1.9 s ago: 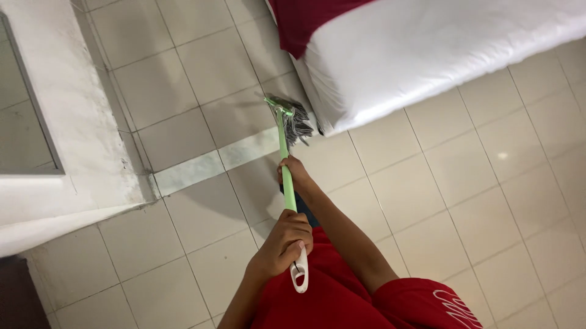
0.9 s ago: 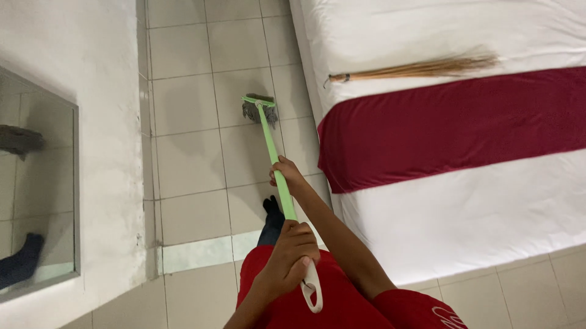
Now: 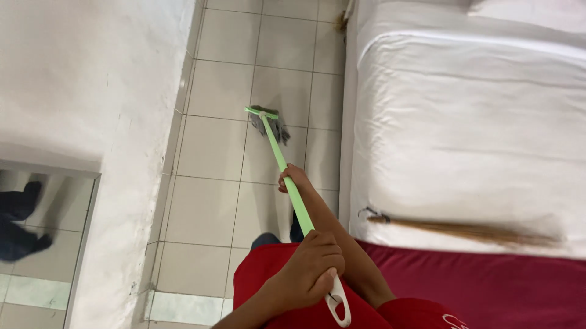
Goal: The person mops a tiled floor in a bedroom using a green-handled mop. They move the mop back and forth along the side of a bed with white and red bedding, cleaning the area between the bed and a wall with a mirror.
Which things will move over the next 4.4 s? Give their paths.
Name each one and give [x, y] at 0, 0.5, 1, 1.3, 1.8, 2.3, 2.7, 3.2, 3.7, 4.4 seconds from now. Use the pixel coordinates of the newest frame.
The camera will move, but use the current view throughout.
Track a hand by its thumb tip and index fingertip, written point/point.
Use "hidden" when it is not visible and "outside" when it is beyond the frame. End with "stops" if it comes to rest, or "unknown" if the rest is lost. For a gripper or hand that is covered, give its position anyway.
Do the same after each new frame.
green-handled mop with gray strands: [279, 159] [239, 54] [232, 41] [231, 2] outside outside outside outside outside outside
left hand: [335, 269]/[332, 277] [303, 118]/[303, 126] [260, 49]/[263, 64] outside/[259, 8] outside outside outside outside outside outside
right hand: [281, 177]/[287, 173] [249, 89]/[245, 81] [246, 79]/[246, 81] [241, 46]/[239, 49] [247, 25]/[247, 26] [266, 17]/[270, 24] [302, 23]/[302, 32] [270, 24]/[278, 38] [221, 27]/[225, 37] [233, 16]/[236, 20]

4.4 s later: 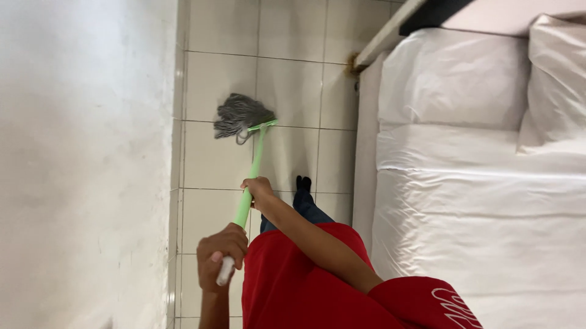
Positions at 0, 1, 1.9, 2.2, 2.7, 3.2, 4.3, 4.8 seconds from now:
green-handled mop with gray strands: [255, 169] [282, 167] [218, 209] [280, 208] [346, 217] [273, 255] [265, 303] [344, 293]
left hand: [220, 250]/[241, 268] [234, 237]/[245, 269] [217, 315]/[236, 328] [251, 316]/outside [335, 305]/[326, 325] outside outside outside
right hand: [243, 187]/[246, 185] [267, 185]/[282, 181] [220, 233]/[221, 221] [260, 223]/[265, 208] [316, 222]/[320, 217] [253, 261]/[269, 242] [241, 304]/[253, 280] [316, 283]/[325, 263]

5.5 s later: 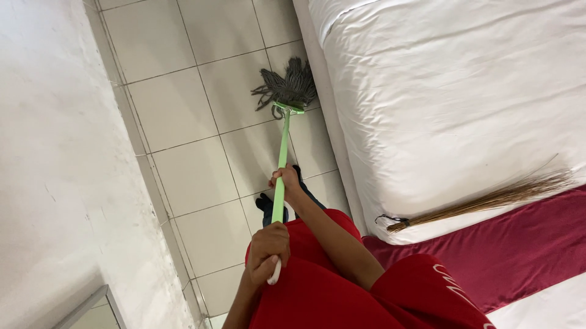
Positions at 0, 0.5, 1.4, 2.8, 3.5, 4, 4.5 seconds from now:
green-handled mop with gray strands: [283, 157] [299, 146] [216, 186] [282, 174] [213, 228] [175, 267] [254, 247]
left hand: [279, 254]/[282, 266] [317, 237]/[307, 247] [221, 284]/[237, 298] [230, 263]/[244, 280] outside outside outside
right hand: [277, 180]/[280, 168] [295, 165]/[297, 152] [226, 208]/[231, 188] [268, 186]/[275, 181] [216, 240]/[225, 222] [201, 277]/[198, 267] [246, 262]/[252, 252]

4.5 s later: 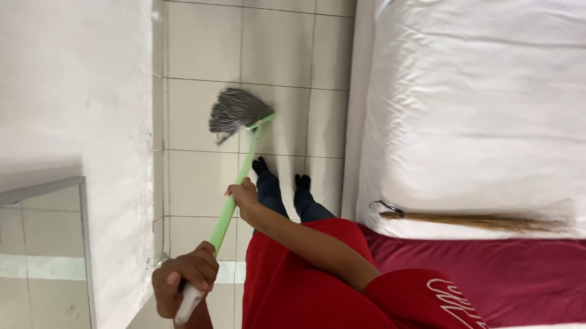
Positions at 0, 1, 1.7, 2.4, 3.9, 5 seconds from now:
green-handled mop with gray strands: [244, 171] [259, 214] [167, 246] [260, 252] [182, 297] [294, 270]
left hand: [178, 272]/[207, 290] [215, 324]/outside outside outside outside outside
right hand: [229, 195]/[237, 189] [251, 219]/[256, 211] [194, 252]/[193, 243] [256, 252]/[259, 236] [209, 293]/[207, 288] [283, 252]/[288, 245]

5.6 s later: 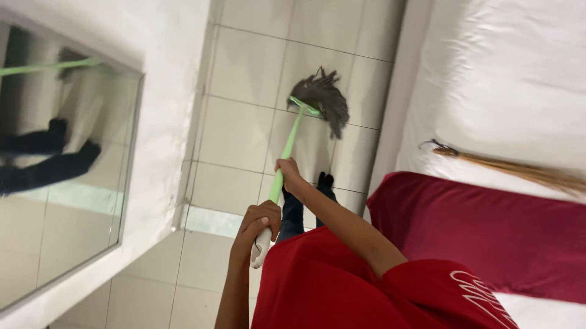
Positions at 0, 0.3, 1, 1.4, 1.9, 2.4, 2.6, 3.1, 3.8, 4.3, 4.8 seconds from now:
green-handled mop with gray strands: [287, 150] [233, 165] [262, 185] [332, 171] [356, 179] [281, 183] [260, 186] [278, 191] [379, 191] [324, 195] [244, 210]
left hand: [270, 216]/[273, 242] [230, 243]/[257, 253] [215, 275]/[237, 289] [298, 229]/[284, 237] [357, 244]/[343, 264] [286, 269]/[288, 291] [287, 268]/[289, 286] [332, 275]/[323, 284] [390, 256]/[366, 278] [323, 272]/[313, 299] [259, 297]/[278, 315]
right hand: [277, 170]/[281, 164] [236, 190]/[241, 180] [250, 207]/[255, 201] [309, 180]/[311, 179] [336, 187]/[334, 187] [272, 201]/[273, 197] [261, 209]/[258, 201] [276, 210]/[278, 207] [346, 196]/[348, 195] [302, 206]/[302, 205] [253, 224]/[251, 220]

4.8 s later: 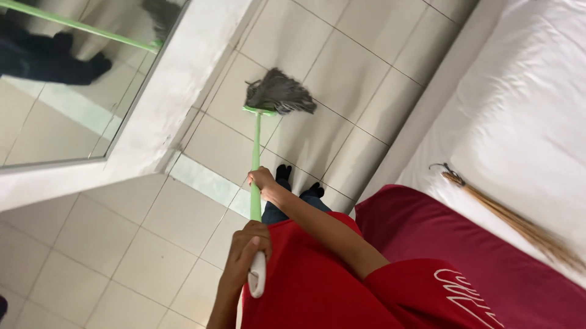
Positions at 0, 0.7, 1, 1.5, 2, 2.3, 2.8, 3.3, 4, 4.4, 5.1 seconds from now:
green-handled mop with gray strands: [255, 159] [297, 185] [339, 197] [333, 205] [207, 194] [185, 206] [263, 235] [339, 274] [253, 266] [207, 254] [272, 252]
left hand: [258, 234]/[267, 260] [264, 265]/[268, 283] [303, 246]/[300, 269] [314, 263]/[297, 292] [160, 283]/[170, 315] [161, 294]/[173, 311] outside outside outside outside outside
right hand: [251, 182]/[251, 178] [274, 196]/[283, 194] [306, 196]/[312, 197] [307, 205]/[309, 204] [204, 209]/[208, 203] [188, 219]/[192, 215] [245, 231]/[255, 230] [313, 252]/[312, 253] [238, 259]/[245, 255] [211, 259]/[215, 249] [260, 249]/[273, 232]

